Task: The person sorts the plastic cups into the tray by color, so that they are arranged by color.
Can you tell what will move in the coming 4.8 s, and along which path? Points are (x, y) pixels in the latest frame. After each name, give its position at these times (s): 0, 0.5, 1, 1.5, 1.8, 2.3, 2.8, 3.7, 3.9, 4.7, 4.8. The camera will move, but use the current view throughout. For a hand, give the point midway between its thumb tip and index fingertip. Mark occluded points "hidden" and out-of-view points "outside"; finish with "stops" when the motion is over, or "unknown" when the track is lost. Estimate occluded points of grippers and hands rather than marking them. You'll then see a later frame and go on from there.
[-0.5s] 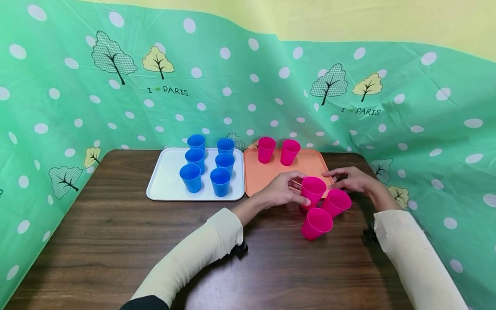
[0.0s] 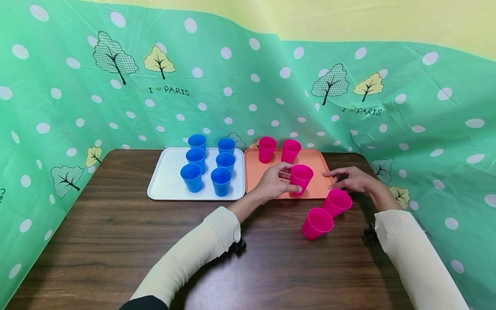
pink plastic cup: (300, 178) (295, 174) (295, 168) stops
left hand: (308, 178) (301, 174) (303, 168) (303, 166) (303, 165) (303, 166) (301, 166) (295, 175) (297, 179) (311, 214) (313, 217)

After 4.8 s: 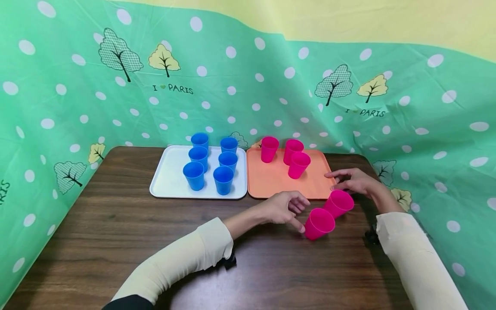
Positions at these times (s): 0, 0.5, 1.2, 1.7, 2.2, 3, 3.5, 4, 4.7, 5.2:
pink plastic cup: (319, 224) (320, 224) (320, 223) (314, 212) (293, 189) (273, 166) stops
left hand: (315, 218) (322, 223) (325, 223) (318, 212) (300, 190) (279, 169) (280, 164) (280, 163) (277, 168) (277, 173)

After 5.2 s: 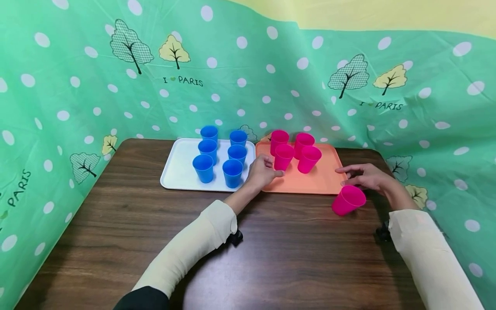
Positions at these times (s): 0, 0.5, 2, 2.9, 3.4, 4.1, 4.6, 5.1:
pink plastic cup: (349, 200) (349, 200) (349, 200) (350, 199) (350, 200) (343, 194) (331, 184) (314, 174)
left hand: (286, 168) (292, 172) (344, 200) (355, 201) (354, 202) (347, 195) (336, 185) (319, 175)

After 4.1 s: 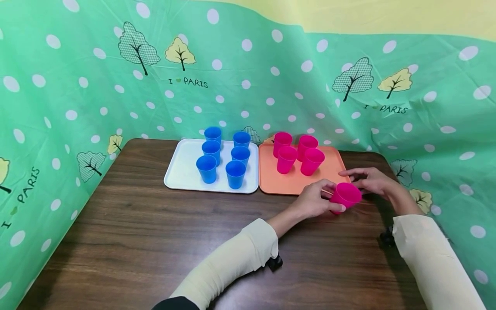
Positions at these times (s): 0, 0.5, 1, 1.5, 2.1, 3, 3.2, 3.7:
pink plastic cup: (346, 197) (334, 187) (317, 176) (308, 174) (303, 172) stops
left hand: (350, 198) (340, 188) (322, 177) (313, 176) (308, 174) (298, 178) (295, 180) (289, 180)

